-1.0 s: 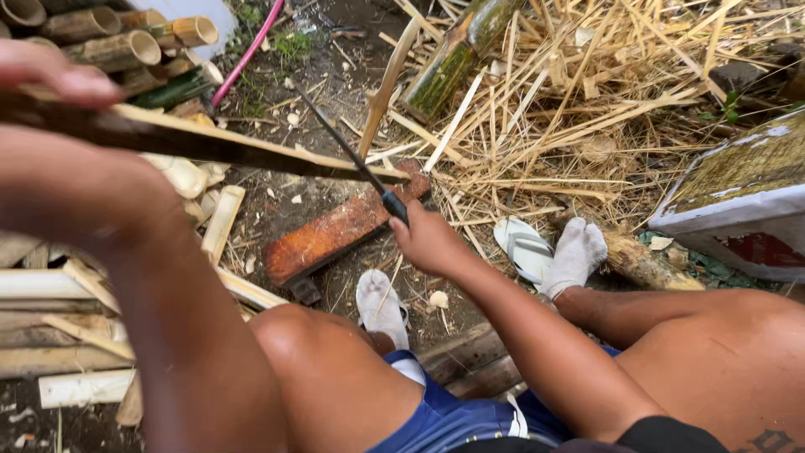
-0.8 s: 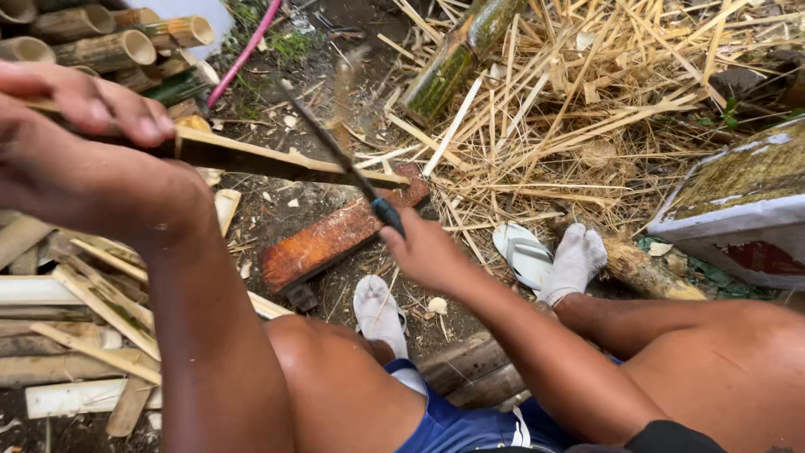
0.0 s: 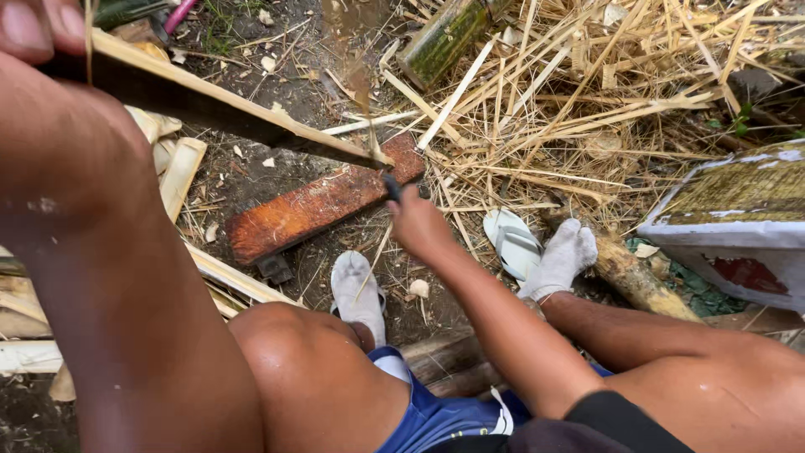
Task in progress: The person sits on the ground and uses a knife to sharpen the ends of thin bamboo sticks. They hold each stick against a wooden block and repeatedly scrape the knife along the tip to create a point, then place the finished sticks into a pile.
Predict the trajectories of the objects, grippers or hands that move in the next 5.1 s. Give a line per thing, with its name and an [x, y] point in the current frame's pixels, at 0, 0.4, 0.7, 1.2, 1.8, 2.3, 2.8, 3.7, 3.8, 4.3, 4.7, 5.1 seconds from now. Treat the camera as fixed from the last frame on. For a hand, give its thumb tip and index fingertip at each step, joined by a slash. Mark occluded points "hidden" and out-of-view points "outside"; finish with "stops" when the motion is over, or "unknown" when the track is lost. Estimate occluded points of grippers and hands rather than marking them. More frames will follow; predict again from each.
long knife with black and blue handle: [375, 145] [361, 154] [316, 133] [303, 151] [405, 200] [369, 156] [326, 133] [322, 154] [309, 145] [357, 153] [271, 150] [295, 118]
long split bamboo stick: [214, 107] [200, 114] [205, 100] [205, 103] [179, 118] [97, 127] outside [96, 143] [110, 161] [183, 141] [199, 142] [209, 131]
left hand: outside/[40, 53] outside/[25, 61] outside/[45, 60] outside/[49, 56] outside outside unknown
right hand: [385, 204]/[401, 198] [381, 205]/[392, 202] [381, 216]/[389, 203] [384, 224]/[388, 209] [422, 252]/[430, 256] [422, 260]/[428, 235] [424, 326]/[424, 283] [391, 259]/[415, 242] [401, 296]/[414, 266] [389, 230]/[408, 230] [381, 278]/[394, 251] [366, 257]/[390, 231]

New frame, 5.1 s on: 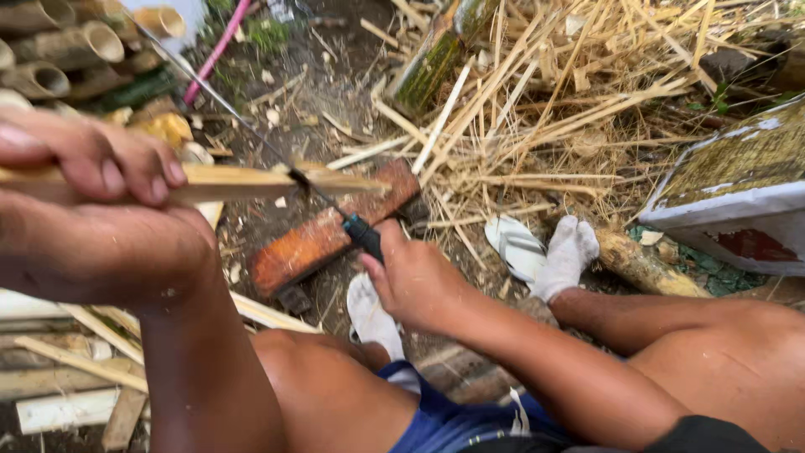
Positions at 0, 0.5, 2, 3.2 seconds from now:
long knife with black and blue handle: [283, 161] [251, 175] [402, 224] [309, 201]
long split bamboo stick: [208, 184] [134, 181] [191, 177] outside
left hand: outside/[73, 173] outside/[57, 161] outside/[31, 159] outside
right hand: [359, 274]/[379, 249] [378, 267]/[390, 247] [410, 251]/[418, 246] [383, 285]/[401, 270]

